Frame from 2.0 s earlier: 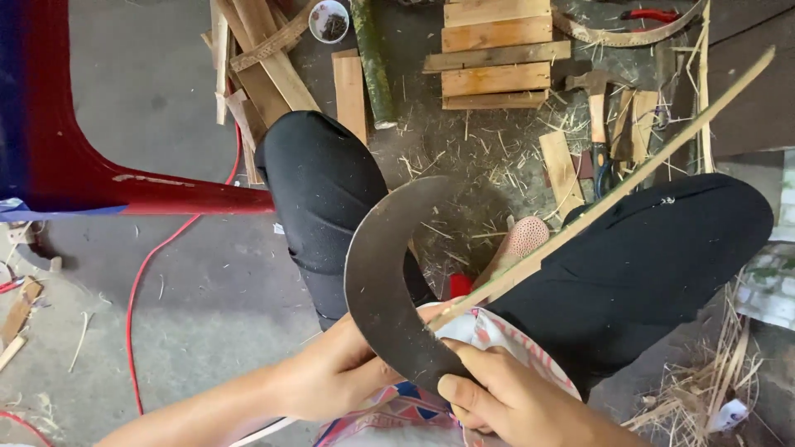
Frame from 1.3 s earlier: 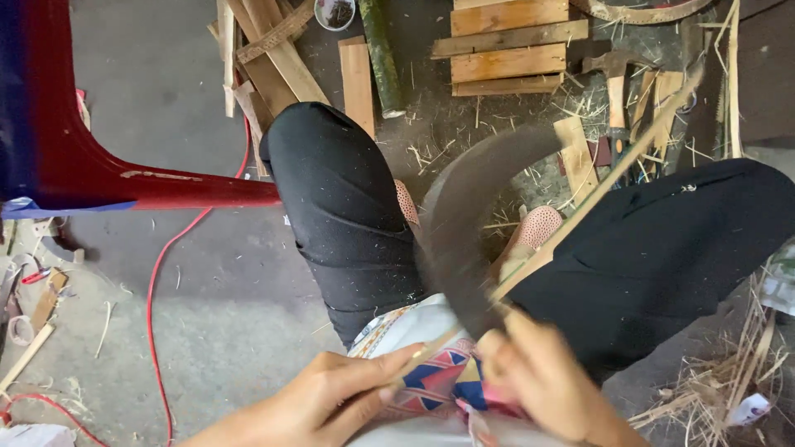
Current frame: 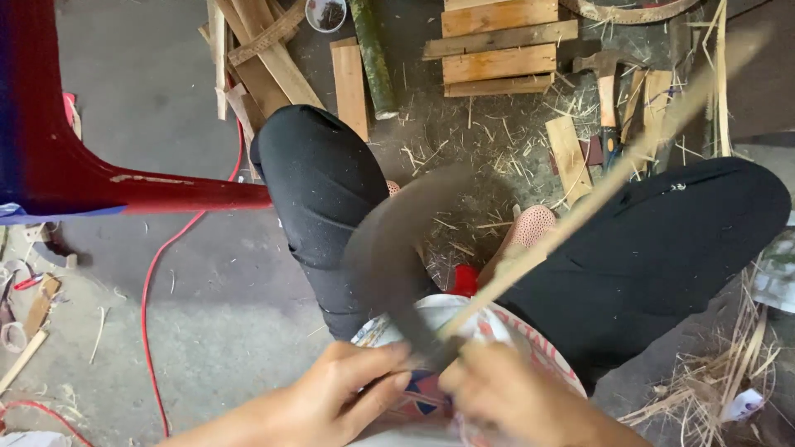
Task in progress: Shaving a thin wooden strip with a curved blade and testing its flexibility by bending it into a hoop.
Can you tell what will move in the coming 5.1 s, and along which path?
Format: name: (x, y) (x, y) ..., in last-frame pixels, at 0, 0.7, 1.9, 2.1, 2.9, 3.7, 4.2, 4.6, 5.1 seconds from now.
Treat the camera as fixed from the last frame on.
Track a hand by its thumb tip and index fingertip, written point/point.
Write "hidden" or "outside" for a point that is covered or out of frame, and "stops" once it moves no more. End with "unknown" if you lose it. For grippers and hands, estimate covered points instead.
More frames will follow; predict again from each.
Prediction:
curved sickle blade with wooden handle: (385, 279) (389, 290) (336, 323) (332, 328) (493, 252) (357, 299) (662, 242) (399, 269) (357, 291)
thin bamboo strip: (491, 292) (521, 249) (515, 320) (509, 331) (429, 275) (497, 292) (424, 262) (512, 260) (514, 297)
left hand: (402, 383)/(414, 385) (420, 346)/(454, 311) (392, 395)/(421, 384) (381, 406)/(413, 396) (375, 337)/(415, 295) (393, 377)/(407, 372) (360, 342)/(392, 304) (424, 338)/(445, 339) (399, 378)/(412, 387)
right hand: (458, 386)/(457, 392) (453, 367)/(442, 381) (429, 393)/(404, 378) (428, 397)/(402, 370) (515, 338)/(490, 331) (423, 373)/(424, 393) (636, 312)/(614, 313) (455, 354)/(464, 370) (437, 377)/(411, 356)

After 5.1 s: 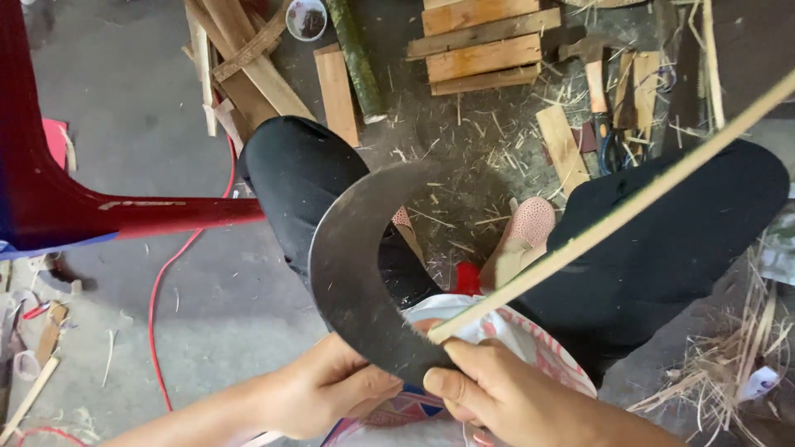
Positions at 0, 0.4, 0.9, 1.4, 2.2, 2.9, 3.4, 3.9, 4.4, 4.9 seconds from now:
curved sickle blade with wooden handle: (352, 292) (374, 280) (423, 268) (393, 264) (519, 198) (468, 212) (465, 237) (464, 252) (476, 281) (476, 281)
thin bamboo strip: (509, 292) (485, 309) (444, 217) (515, 229) (463, 250) (302, 126) (333, 67) (266, 145) (365, 182) (487, 217)
left hand: (395, 378)/(409, 387) (337, 407)/(371, 374) (386, 296)/(421, 275) (409, 334)/(397, 364) (378, 330)/(416, 300) (310, 146)/(315, 99) (404, 148)/(384, 115) (406, 186)/(391, 161) (409, 201)/(403, 170) (392, 182)/(414, 169)
right hand: (435, 375)/(409, 355) (455, 376)/(454, 382) (467, 356)/(447, 349) (437, 346)/(424, 355) (522, 297)/(525, 276) (460, 237)/(483, 234) (489, 278)/(487, 281) (476, 270)/(481, 268) (481, 246)/(503, 196) (643, 262)/(616, 225)

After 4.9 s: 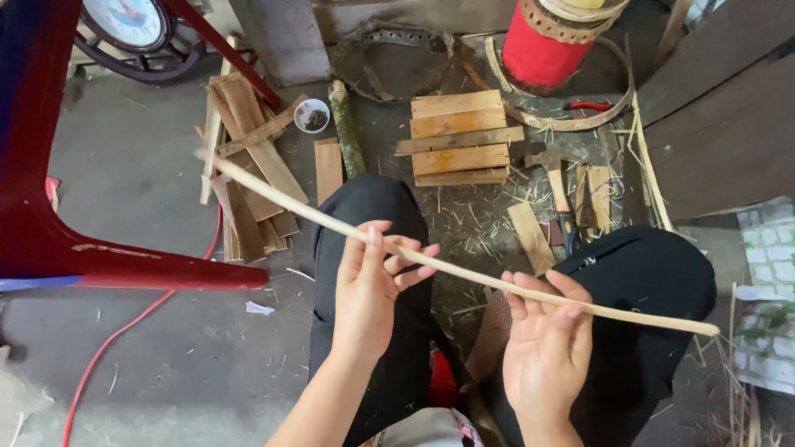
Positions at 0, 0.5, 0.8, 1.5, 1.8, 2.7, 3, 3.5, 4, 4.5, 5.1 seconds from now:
thin bamboo strip: (447, 267) (408, 285) (363, 245) (387, 282) (383, 271) (378, 224) (397, 246) (399, 266) (400, 265) (400, 265) (376, 213)
left hand: (368, 234)/(387, 226) (396, 257)/(403, 248) (347, 233)/(350, 224) (372, 246)/(379, 236) (390, 249)/(389, 236) (366, 208)/(358, 193) (380, 209)/(395, 216) (387, 218)/(407, 235) (392, 218)/(411, 237) (390, 215)/(407, 233) (376, 194)/(371, 189)
right hand: (575, 305)/(552, 276) (587, 282)/(542, 258) (585, 271)/(548, 226) (656, 265)/(601, 309) (639, 253)/(598, 295) (699, 275)/(624, 269) (689, 255)/(620, 288) (642, 238)/(593, 289) (636, 239)/(591, 294) (639, 241)/(590, 294) (668, 272)/(592, 249)

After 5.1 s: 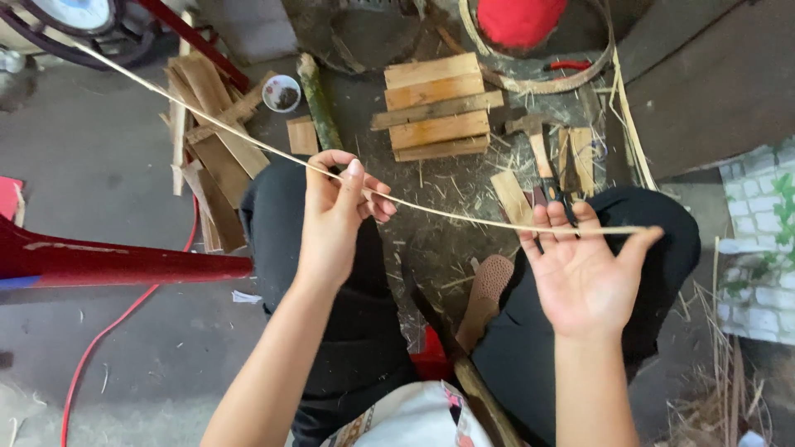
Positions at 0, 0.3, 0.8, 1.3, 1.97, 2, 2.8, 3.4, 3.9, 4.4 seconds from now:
thin bamboo strip: (354, 186) (422, 198) (431, 290) (434, 404) (430, 413) (429, 414) (440, 386) (436, 427) (434, 424) (428, 427)
left hand: (352, 167)/(348, 162) (391, 196)/(390, 147) (179, 245)/(216, 236) (319, 264)/(342, 293) (343, 287)/(346, 264) (344, 288)/(348, 266) (330, 247)/(334, 221) (374, 286)/(371, 270) (379, 299)/(386, 283) (379, 301)/(388, 286)
right hand: (662, 230)/(583, 211) (706, 239)/(658, 243) (702, 233)/(662, 263) (529, 257)/(522, 312) (503, 301)/(499, 310) (501, 300)/(498, 310) (555, 285)/(521, 247) (485, 305)/(474, 261) (486, 309)/(460, 277) (477, 314)/(453, 282)

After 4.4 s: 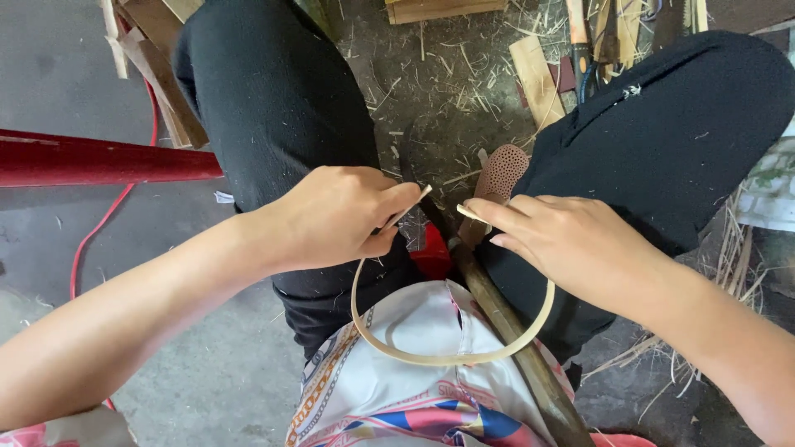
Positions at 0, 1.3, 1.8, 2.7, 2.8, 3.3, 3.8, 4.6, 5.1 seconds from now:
curved sickle blade with wooden handle: (437, 217) (437, 217) (437, 217) (418, 177) (418, 180) (501, 51) (380, 157) (323, 253) (452, 148)
thin bamboo strip: (445, 360) (446, 354) (369, 209) (358, 155) (351, 154) (337, 142) (415, 167) (383, 255) (337, 222)
left hand: (385, 224)/(396, 206) (373, 190)/(402, 128) unknown
right hand: (503, 237)/(475, 200) (529, 207)/(515, 159) (610, 120)/(604, 111) (422, 198)/(438, 189) (433, 204)/(443, 192) (533, 107)/(473, 101) (407, 246)/(394, 225) (382, 319)/(380, 282) (478, 240)/(469, 210)

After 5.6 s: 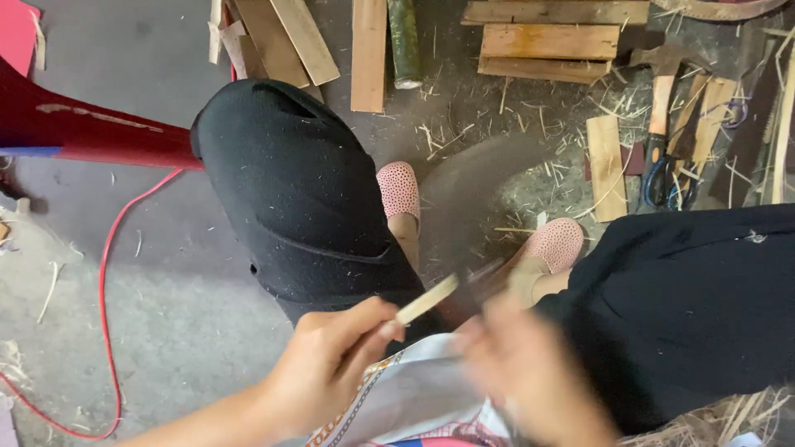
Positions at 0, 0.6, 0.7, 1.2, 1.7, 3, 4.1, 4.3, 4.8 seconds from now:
curved sickle blade with wooden handle: (453, 236) (396, 283) (456, 233) (558, 238) (393, 288) (382, 294) (376, 298) (466, 249) (408, 285)
thin bamboo strip: (405, 315) (440, 306) (409, 321) (373, 312) (443, 316) (429, 320) (430, 330) (407, 324) (371, 339)
left hand: (382, 340)/(394, 334) (395, 342)/(413, 333) (385, 346)/(398, 345) (411, 309)/(416, 305) (402, 347)/(401, 348) (384, 352)/(388, 355) (390, 360)/(407, 353) (390, 346)/(406, 332) (406, 341)/(418, 337)
right hand: (494, 327)/(475, 311) (432, 374)/(422, 345) (494, 329)/(479, 319) (541, 350)/(518, 308) (430, 389)/(417, 363) (419, 394)/(413, 358) (422, 398)/(412, 376) (485, 349)/(483, 338) (440, 391)/(430, 371)

